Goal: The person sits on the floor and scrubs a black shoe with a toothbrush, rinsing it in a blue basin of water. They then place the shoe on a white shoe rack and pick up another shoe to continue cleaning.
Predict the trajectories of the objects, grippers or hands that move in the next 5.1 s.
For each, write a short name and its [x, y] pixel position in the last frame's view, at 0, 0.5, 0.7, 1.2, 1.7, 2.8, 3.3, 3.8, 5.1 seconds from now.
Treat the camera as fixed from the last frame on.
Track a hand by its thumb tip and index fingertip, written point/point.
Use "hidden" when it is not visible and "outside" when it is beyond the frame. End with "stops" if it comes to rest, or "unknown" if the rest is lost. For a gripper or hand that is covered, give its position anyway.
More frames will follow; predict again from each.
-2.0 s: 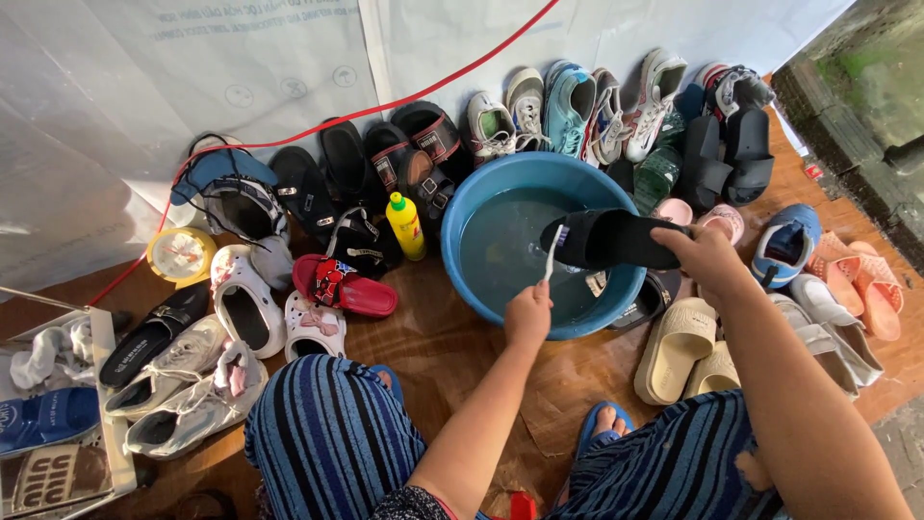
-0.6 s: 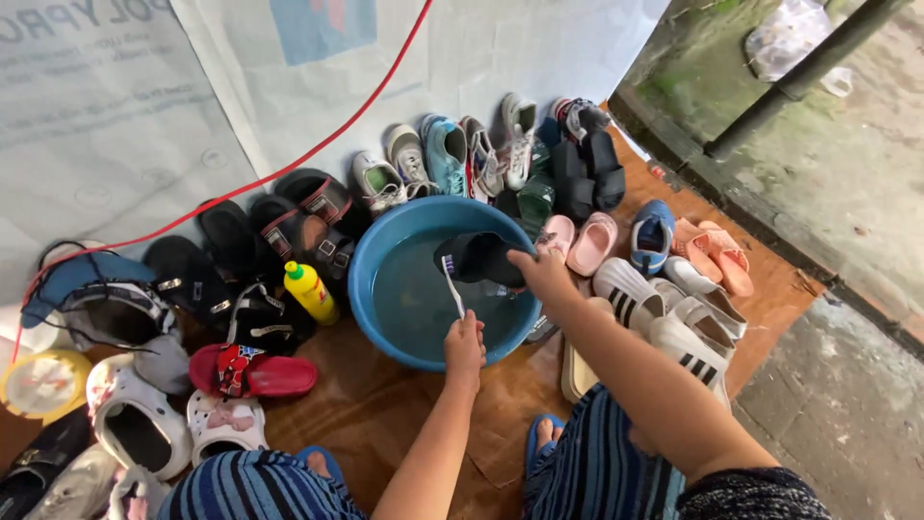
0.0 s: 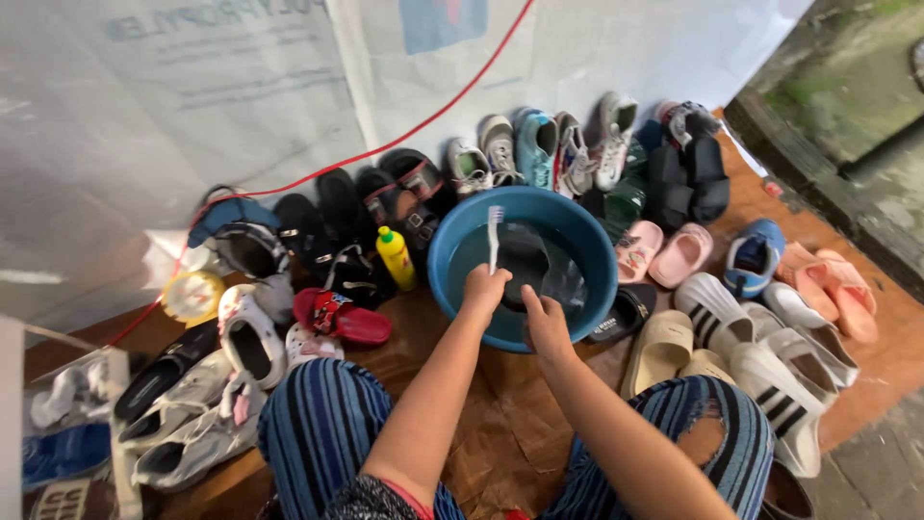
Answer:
black slide sandal: [521, 269] [507, 258] [503, 267] [448, 295] [456, 300] [449, 305] [439, 302] [433, 300] [430, 302]
white and purple toothbrush: [494, 243] [524, 260] [522, 264] [530, 289] [497, 297] [478, 297] [486, 302] [469, 302] [477, 307]
left hand: [508, 276]/[501, 277] [500, 279]/[490, 287] [493, 286]/[488, 299] [433, 281]/[434, 289] [424, 285]/[428, 294] [434, 303]/[424, 299] [431, 299]/[419, 300] [430, 307]/[417, 301] [413, 299]/[402, 308]
right hand: [522, 285]/[545, 296] [505, 270]/[500, 285] [503, 275]/[498, 285] [543, 305]/[545, 310] [519, 322]/[515, 317] [499, 324]/[497, 319] [497, 324]/[494, 322] [482, 329]/[477, 330] [484, 329]/[484, 322]

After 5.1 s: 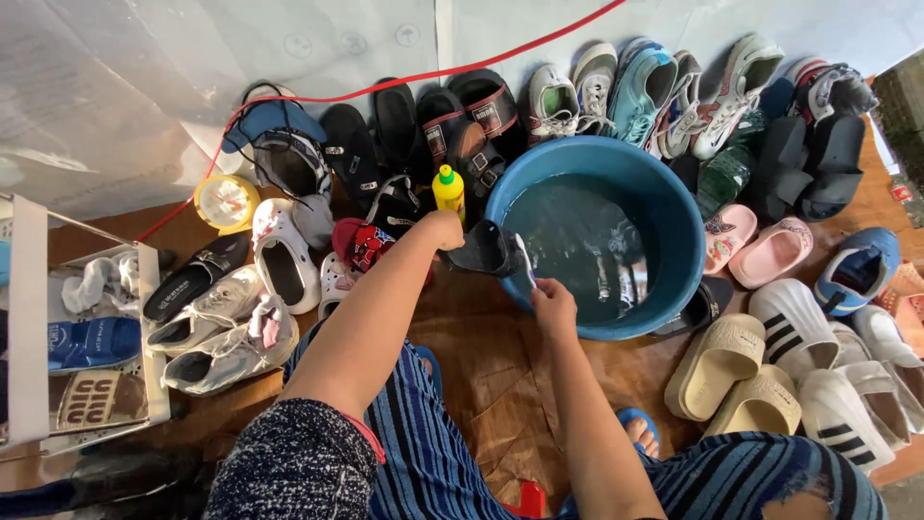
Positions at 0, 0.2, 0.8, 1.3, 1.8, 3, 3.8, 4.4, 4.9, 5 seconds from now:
black slide sandal: [475, 248] [477, 249] [474, 237] [476, 243] [487, 242] [494, 241] stops
white and purple toothbrush: [527, 264] [520, 261] [521, 260] [514, 271] [515, 273] [541, 268] [573, 274] [538, 260] stops
left hand: [457, 243]/[444, 250] [460, 242]/[443, 247] [449, 221]/[439, 228] [445, 233]/[441, 222] [454, 241]/[460, 234] [465, 264]/[465, 252] [467, 240]/[461, 243] [479, 234]/[473, 233] [472, 235]/[467, 227] [470, 235]/[463, 225]
right hand: [530, 289]/[531, 281] [533, 287]/[533, 278] [539, 294]/[534, 278] [524, 311]/[519, 296] [520, 313]/[517, 298] [548, 309]/[543, 289] [593, 297]/[588, 291] [540, 298]/[539, 281] [546, 305]/[545, 288] [545, 307]/[543, 289]

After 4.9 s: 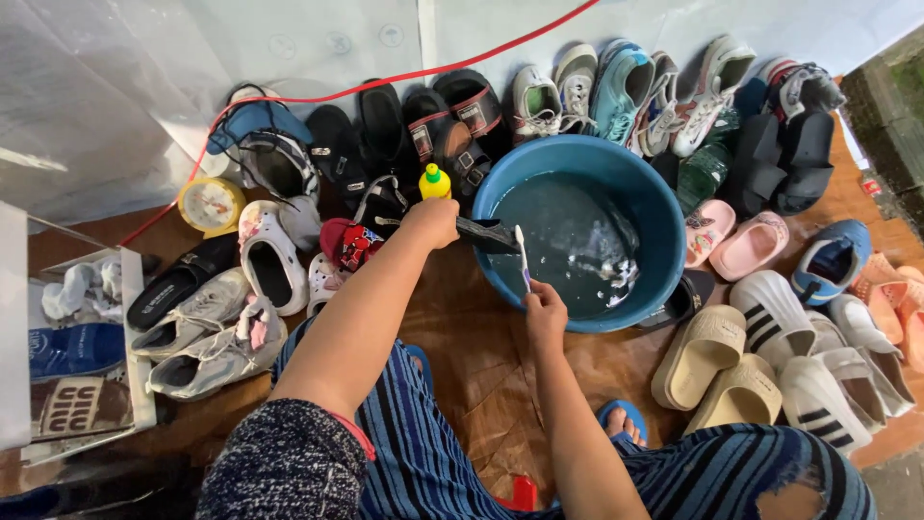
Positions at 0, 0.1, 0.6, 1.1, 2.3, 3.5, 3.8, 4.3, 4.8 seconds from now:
black slide sandal: [481, 234] [479, 235] [474, 233] [491, 246] [487, 244] [490, 259] [490, 249] [493, 258] [471, 248]
white and purple toothbrush: [523, 260] [522, 262] [513, 268] [519, 252] [474, 268] [504, 287] [466, 295] [500, 272] [501, 250]
left hand: [455, 232]/[450, 224] [453, 232]/[446, 222] [453, 232]/[439, 199] [461, 234]/[468, 221] [462, 247]/[455, 235] [463, 276]/[464, 248] [460, 265]/[458, 240] [464, 278]/[463, 265] [446, 240]/[447, 244]
right hand: [530, 300]/[529, 283] [529, 301]/[527, 284] [523, 306]/[518, 293] [537, 285]/[531, 271] [476, 306]/[474, 298] [503, 286]/[501, 287] [465, 301]/[467, 304] [501, 268]/[501, 271] [504, 273]/[503, 274]

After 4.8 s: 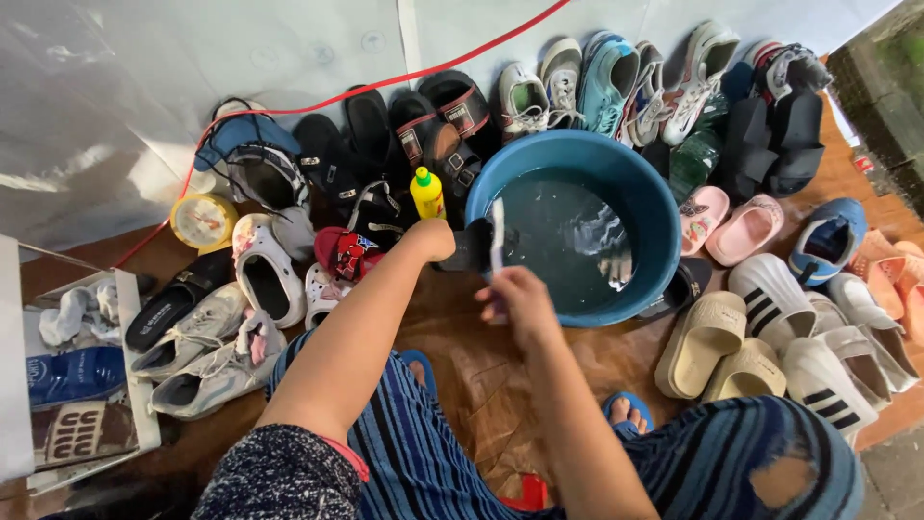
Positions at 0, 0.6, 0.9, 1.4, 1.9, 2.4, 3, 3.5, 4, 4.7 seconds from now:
black slide sandal: [468, 247] [457, 242] [455, 246] [450, 249] [450, 246] [457, 242] [478, 247] [477, 246] [481, 255] [487, 249]
white and purple toothbrush: [497, 248] [528, 252] [562, 272] [520, 251] [514, 267] [471, 263] [476, 276] [458, 290] [488, 282] [481, 275]
left hand: [442, 241]/[443, 244] [419, 231]/[423, 244] [417, 238]/[418, 247] [408, 237]/[407, 248] [407, 242]/[406, 247] [436, 245]/[427, 226] [457, 260]/[450, 234] [454, 260]/[446, 233] [458, 281]/[455, 261] [468, 281]/[459, 260]
right hand: [500, 272]/[499, 272] [552, 272]/[547, 268] [587, 278]/[584, 280] [539, 268]/[535, 261] [541, 275]/[537, 270] [499, 294]/[495, 284] [476, 298]/[470, 298] [455, 314]/[452, 315] [487, 281]/[484, 283] [476, 286]/[475, 289]

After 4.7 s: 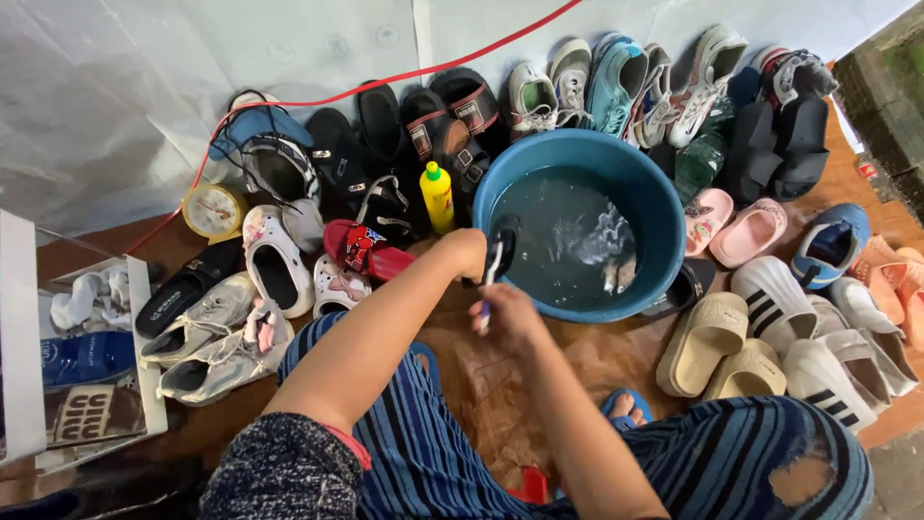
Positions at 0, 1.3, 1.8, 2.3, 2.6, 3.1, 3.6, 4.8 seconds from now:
black slide sandal: [497, 251] [498, 251] [495, 253] [494, 253] [482, 247] [481, 245] [493, 242] [535, 182]
white and purple toothbrush: [489, 277] [516, 265] [547, 267] [580, 271] [564, 259] [481, 262] [486, 279] [642, 232]
left hand: [477, 282]/[468, 261] [472, 255]/[474, 246] [458, 260]/[466, 242] [461, 250]/[463, 245] [460, 247]/[453, 234] [462, 253]/[452, 236] [463, 251]/[453, 232] [491, 132]/[486, 138]
right hand: [485, 288]/[484, 291] [534, 295]/[533, 291] [551, 293]/[553, 292] [590, 286]/[591, 288] [572, 287]/[568, 276] [491, 300]/[489, 286] [486, 315]/[487, 303] [676, 259]/[672, 242]

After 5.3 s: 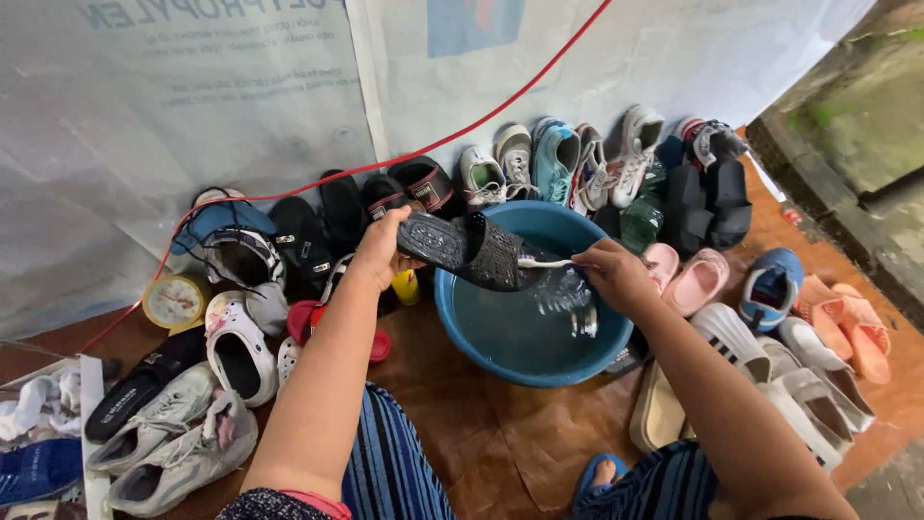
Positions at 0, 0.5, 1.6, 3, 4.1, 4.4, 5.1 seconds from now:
black slide sandal: [465, 248] [472, 255] [464, 265] [493, 292] [492, 294] [474, 300] [498, 293]
white and purple toothbrush: [550, 264] [552, 257] [550, 297] [524, 270] [507, 298] [521, 277] [530, 273]
left hand: [412, 206]/[415, 219] [416, 206]/[419, 218] [438, 219]/[440, 224] [501, 237]/[480, 241] [496, 254]/[492, 254] [486, 242]/[462, 267] [505, 237]/[482, 269]
right hand: [588, 271]/[572, 262] [581, 266]/[571, 264] [589, 294]/[583, 292] [560, 250]/[568, 264] [513, 279]/[517, 288] [550, 255]/[553, 268] [544, 257]/[554, 268]

